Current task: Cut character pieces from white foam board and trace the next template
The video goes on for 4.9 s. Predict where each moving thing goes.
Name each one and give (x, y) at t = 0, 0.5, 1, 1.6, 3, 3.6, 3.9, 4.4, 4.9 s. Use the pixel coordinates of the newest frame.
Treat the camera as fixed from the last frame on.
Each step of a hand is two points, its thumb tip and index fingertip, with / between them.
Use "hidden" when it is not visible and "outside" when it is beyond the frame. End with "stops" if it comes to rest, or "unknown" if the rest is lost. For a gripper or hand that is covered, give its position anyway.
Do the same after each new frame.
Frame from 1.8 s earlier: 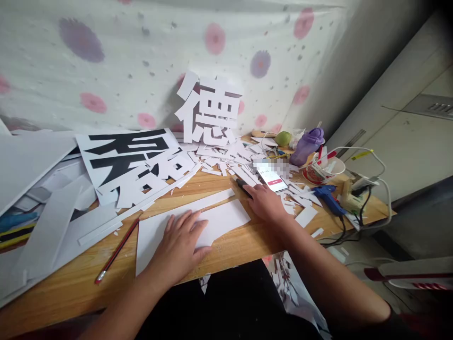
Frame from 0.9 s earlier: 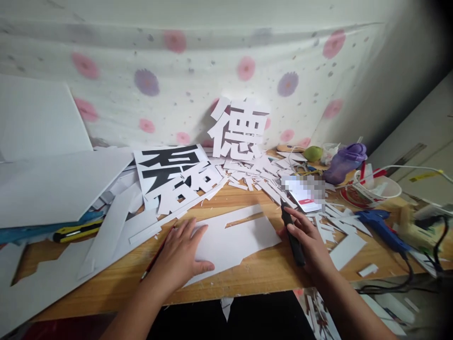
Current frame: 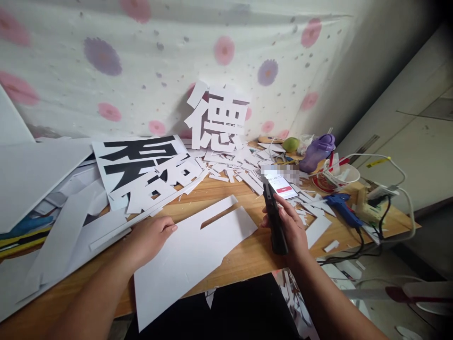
white foam board piece with a slot: (188, 255) (190, 239) (190, 241) stops
black utility knife: (274, 219) (273, 225) (275, 232) (297, 223) (267, 226) (264, 232) (264, 235) (270, 242) (278, 255)
left hand: (175, 223)/(171, 234) (217, 244)/(220, 227) (222, 244)/(229, 229) (230, 241)/(232, 229) (233, 237)/(237, 221) (231, 237)/(236, 220) (233, 234)/(236, 219) stops
right hand: (279, 208)/(273, 195) (271, 209)/(265, 196) (269, 212)/(261, 205) (263, 214)/(265, 211) (247, 218)/(243, 208) (247, 224)/(241, 211) (248, 226)/(240, 213) (253, 232)/(245, 218) (259, 244)/(250, 228)

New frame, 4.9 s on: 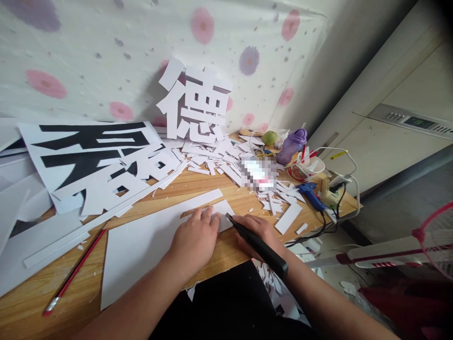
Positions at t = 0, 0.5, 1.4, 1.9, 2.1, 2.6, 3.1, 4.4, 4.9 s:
black utility knife: (258, 245) (267, 261) (247, 218) (246, 220) (247, 221) (247, 226) (269, 257) (259, 228) (248, 234)
left hand: (210, 228)/(217, 215) (214, 229)/(218, 215) (215, 230)/(218, 215) (214, 229)/(217, 214) (214, 229)/(218, 214) (215, 229)/(218, 214) (213, 230)/(218, 216) (213, 230)/(216, 205) (208, 226)/(207, 199)
right hand: (240, 236)/(231, 221) (247, 248)/(237, 232) (229, 213)/(225, 200) (228, 214)/(223, 203) (228, 215)/(223, 202) (229, 218)/(224, 207) (244, 243)/(238, 228) (240, 213)/(239, 195) (228, 226)/(232, 200)

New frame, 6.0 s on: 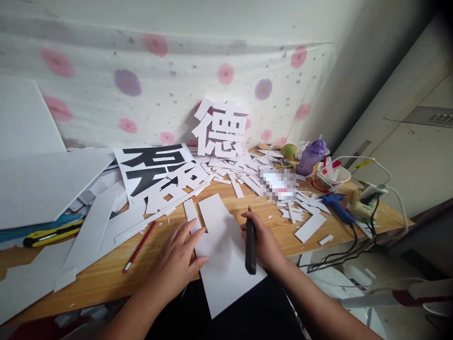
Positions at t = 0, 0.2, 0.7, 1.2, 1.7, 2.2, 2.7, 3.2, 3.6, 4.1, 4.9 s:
white foam board piece with a slot: (222, 253) (223, 253) (231, 254) (234, 254) (232, 251) (229, 244) (230, 244) (231, 251) (232, 251) stops
black utility knife: (251, 244) (247, 245) (280, 221) (251, 197) (244, 203) (240, 205) (240, 206) (247, 203) (244, 205) (240, 210) (242, 213)
left hand: (202, 253)/(205, 231) (208, 258)/(214, 231) (228, 264)/(231, 237) (224, 226)/(221, 211) (227, 233)/(222, 213) (223, 230)/(221, 209) (224, 231)/(222, 208) (228, 233)/(221, 212) (229, 233)/(222, 210) (230, 239)/(222, 210) (231, 237)/(222, 213)
right hand: (244, 234)/(242, 219) (245, 233)/(239, 218) (263, 220)/(253, 200) (232, 192)/(234, 187) (227, 201)/(228, 194) (225, 204)/(225, 195) (225, 204)/(225, 195) (229, 200)/(229, 193) (227, 202)/(227, 195) (226, 206)/(224, 199) (230, 210)/(227, 203)

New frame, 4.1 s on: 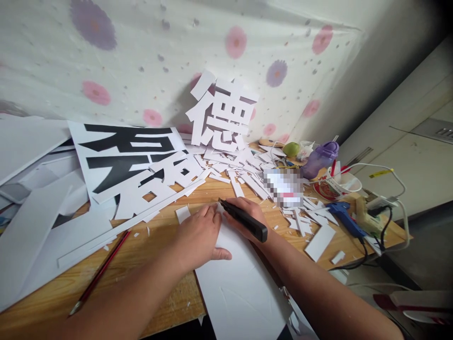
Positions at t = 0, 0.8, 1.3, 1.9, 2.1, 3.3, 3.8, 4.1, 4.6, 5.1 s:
black utility knife: (244, 220) (246, 223) (257, 235) (268, 250) (269, 253) (302, 297) (320, 324) (329, 339) (320, 241) (249, 211)
right hand: (226, 214)/(223, 205) (230, 219)/(226, 210) (239, 229)/(234, 221) (246, 242)/(239, 229) (249, 244)/(241, 231) (272, 280)/(263, 259) (284, 300)/(275, 277) (290, 308)/(279, 284) (271, 235)/(271, 226) (228, 210)/(229, 199)

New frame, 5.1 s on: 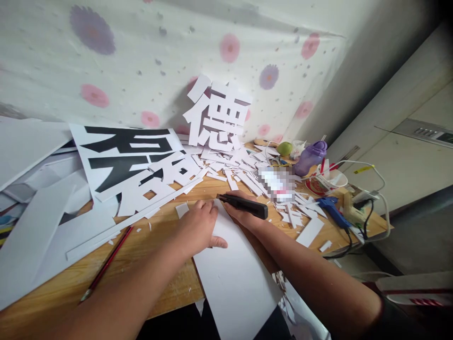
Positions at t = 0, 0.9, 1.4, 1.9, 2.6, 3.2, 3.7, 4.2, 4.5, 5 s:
white foam board piece with a slot: (231, 264) (231, 265) (231, 267) (227, 266) (225, 262) (224, 258) (222, 260) (232, 272) (238, 243) (223, 236)
black utility knife: (244, 205) (243, 208) (241, 212) (257, 234) (307, 297) outside (364, 319) (253, 213) (276, 191) (276, 194)
left hand: (227, 245)/(216, 211) (227, 246)/(216, 212) (226, 244)/(216, 211) (227, 244)/(220, 209) (226, 243)/(223, 207) (226, 242)/(222, 207) (226, 233)/(219, 204) (225, 218)/(221, 194) (213, 189)/(198, 161) (210, 245)/(212, 232)
right hand: (225, 205)/(225, 194) (224, 206)/(223, 197) (225, 210)/(223, 205) (240, 230)/(236, 223) (277, 281)/(268, 267) (299, 313)/(287, 291) (328, 319)/(326, 316) (247, 234)/(249, 233) (254, 207)/(256, 206) (257, 201)/(254, 200)

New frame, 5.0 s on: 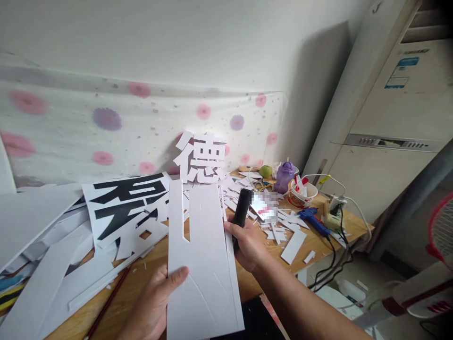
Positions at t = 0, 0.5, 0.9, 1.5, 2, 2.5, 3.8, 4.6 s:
white foam board piece with a slot: (203, 257) (194, 253) (191, 249) (194, 250) (196, 248) (195, 247) (195, 247) (186, 248)
black utility knife: (241, 215) (234, 233) (235, 237) (237, 236) (237, 238) (240, 234) (237, 248) (232, 242)
left hand: (193, 266)/(198, 257) (189, 261)/(190, 253) (181, 257)/(183, 249) (183, 257)/(187, 248) (185, 258)/(190, 246) (186, 256)/(188, 247) (184, 253)/(187, 244) unknown
right hand: (223, 223)/(228, 223) (219, 241)/(223, 241) (217, 251)/(222, 249) (219, 253)/(224, 249) (224, 257)/(225, 253) (223, 252)/(225, 250) (222, 276)/(224, 273) (216, 272)/(218, 264)

